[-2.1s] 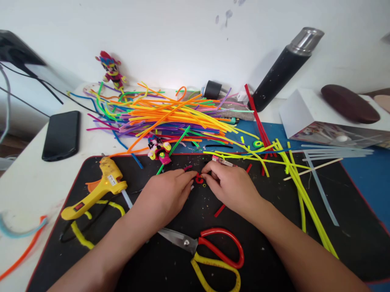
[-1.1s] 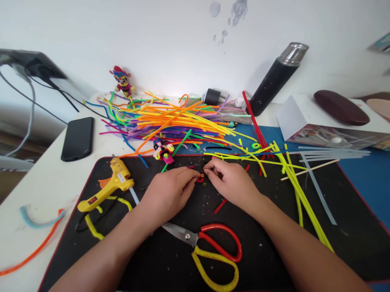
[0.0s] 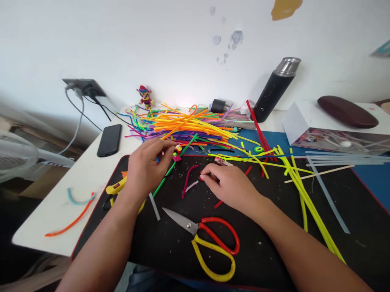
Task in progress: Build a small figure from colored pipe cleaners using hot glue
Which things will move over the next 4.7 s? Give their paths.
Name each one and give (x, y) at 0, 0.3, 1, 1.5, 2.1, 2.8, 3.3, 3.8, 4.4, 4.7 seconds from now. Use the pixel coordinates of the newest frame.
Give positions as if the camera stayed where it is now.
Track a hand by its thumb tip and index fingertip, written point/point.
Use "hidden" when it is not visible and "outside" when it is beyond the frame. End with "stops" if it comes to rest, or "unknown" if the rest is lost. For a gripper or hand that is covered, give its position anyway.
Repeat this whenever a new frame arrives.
yellow hot glue gun: (121, 184) (121, 184) (111, 149) (169, 153) (225, 150) (225, 142) (258, 113) (243, 170) (238, 183) (236, 183)
left hand: (171, 147)/(175, 146) (147, 158)/(145, 149) (110, 167)/(108, 157) (161, 175)/(149, 154) (216, 180)/(215, 160) (188, 158)/(190, 160) (192, 161)/(192, 165) (202, 174)/(202, 179) (203, 174)/(202, 181) (204, 175)/(204, 182)
right hand: (203, 176)/(203, 179) (206, 174)/(204, 177) (205, 176)/(204, 179) (189, 194)/(188, 183) (212, 159)/(205, 170) (215, 146)/(207, 155) (241, 120)/(229, 137) (231, 177)/(231, 188) (228, 190)/(250, 222) (227, 191)/(250, 221)

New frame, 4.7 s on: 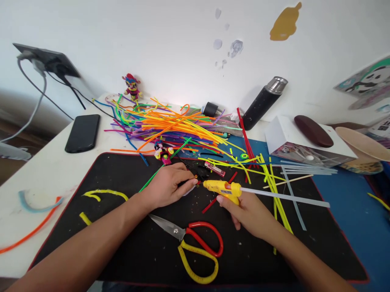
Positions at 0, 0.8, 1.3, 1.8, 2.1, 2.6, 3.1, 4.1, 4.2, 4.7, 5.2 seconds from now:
right hand: (216, 197)/(235, 225) (217, 196)/(229, 218) (216, 196)/(233, 222) (216, 195)/(233, 220) (216, 194)/(234, 221) (217, 196)/(229, 217) stops

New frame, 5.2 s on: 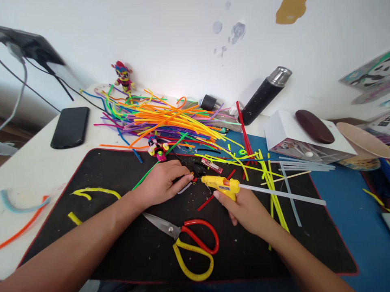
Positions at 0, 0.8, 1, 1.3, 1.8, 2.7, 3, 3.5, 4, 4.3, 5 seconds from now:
yellow hot glue gun: (222, 185) (221, 187) (221, 187) (221, 187) (222, 188) (235, 151) (235, 148) (259, 145) (253, 150) (250, 152) (240, 154)
left hand: (191, 177)/(190, 182) (191, 177)/(190, 182) (191, 177)/(190, 182) (191, 177)/(190, 182) (191, 177)/(190, 182) (196, 189)/(193, 184) (190, 186)/(185, 187) (192, 182)/(196, 179) (193, 183)/(192, 182) (192, 181)/(190, 183) (196, 182)/(194, 183)
right hand: (214, 193)/(226, 214) (213, 196)/(223, 214) (212, 196)/(223, 215) (212, 196)/(227, 217) (213, 196)/(226, 216) (222, 153)/(220, 170) (224, 149)/(220, 160) (248, 144)/(242, 155) (241, 150)/(236, 162) (237, 152)/(235, 168) (228, 157)/(230, 175)

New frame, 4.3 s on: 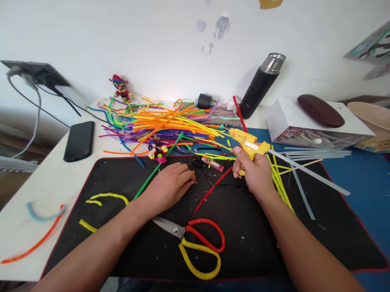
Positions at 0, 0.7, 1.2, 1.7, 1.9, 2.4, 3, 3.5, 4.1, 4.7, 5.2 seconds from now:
yellow hot glue gun: (248, 145) (238, 148) (231, 153) (226, 155) (224, 156) (223, 158) (219, 161) (217, 162) (216, 163) stops
left hand: (193, 181)/(192, 183) (197, 181)/(195, 182) (199, 183)/(197, 185) (193, 176)/(194, 179) (191, 171)/(189, 175) (198, 177)/(199, 178) (195, 179)/(195, 179) (193, 179)/(193, 183) (193, 179)/(192, 182) (193, 178)/(192, 183) (191, 175)/(193, 182)
right hand: (235, 147)/(235, 163) (225, 153)/(230, 171) (220, 158)/(220, 167) (216, 162)/(222, 178) (215, 163)/(221, 178) (214, 165)/(215, 170) (212, 167)/(215, 175) (211, 169)/(211, 172) (210, 171)/(211, 171) stops

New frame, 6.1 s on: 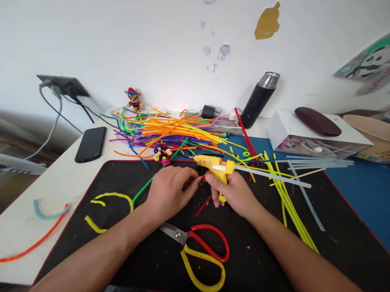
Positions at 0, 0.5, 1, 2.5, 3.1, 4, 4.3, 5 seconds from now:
yellow hot glue gun: (218, 169) (219, 169) (219, 169) (222, 168) (222, 166) (220, 169) (226, 165) (223, 168)
left hand: (199, 177)/(194, 181) (202, 179)/(197, 182) (202, 180)/(198, 182) (211, 180)/(204, 184) (216, 185)/(203, 182) (211, 176)/(202, 178) (206, 175)/(198, 179) (210, 182)/(204, 185)
right hand: (204, 175)/(207, 183) (204, 177)/(208, 186) (205, 178)/(208, 185) (206, 174)/(208, 182) (207, 172)/(209, 182) (205, 176)/(217, 201) (210, 172)/(210, 180) (207, 175)/(208, 181)

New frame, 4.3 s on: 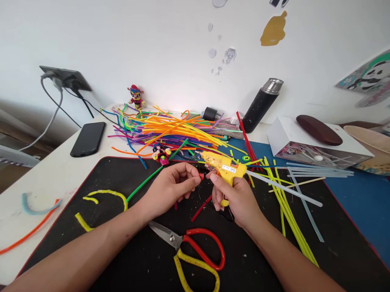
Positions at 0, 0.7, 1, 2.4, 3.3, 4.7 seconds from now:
yellow hot glue gun: (225, 168) (223, 171) (220, 170) (226, 170) (220, 178) (222, 190)
small red pipe cleaner ring: (202, 176) (205, 180) (203, 178) (190, 179) (192, 181) (191, 183)
left hand: (205, 178)/(196, 181) (208, 185)/(202, 187) (205, 178)/(197, 185) (187, 185)/(186, 188) stops
right hand: (209, 174)/(208, 183) (206, 178)/(207, 183) (205, 178)/(204, 184) (210, 177)/(211, 182) (207, 185)/(210, 191) (211, 196)/(222, 216)

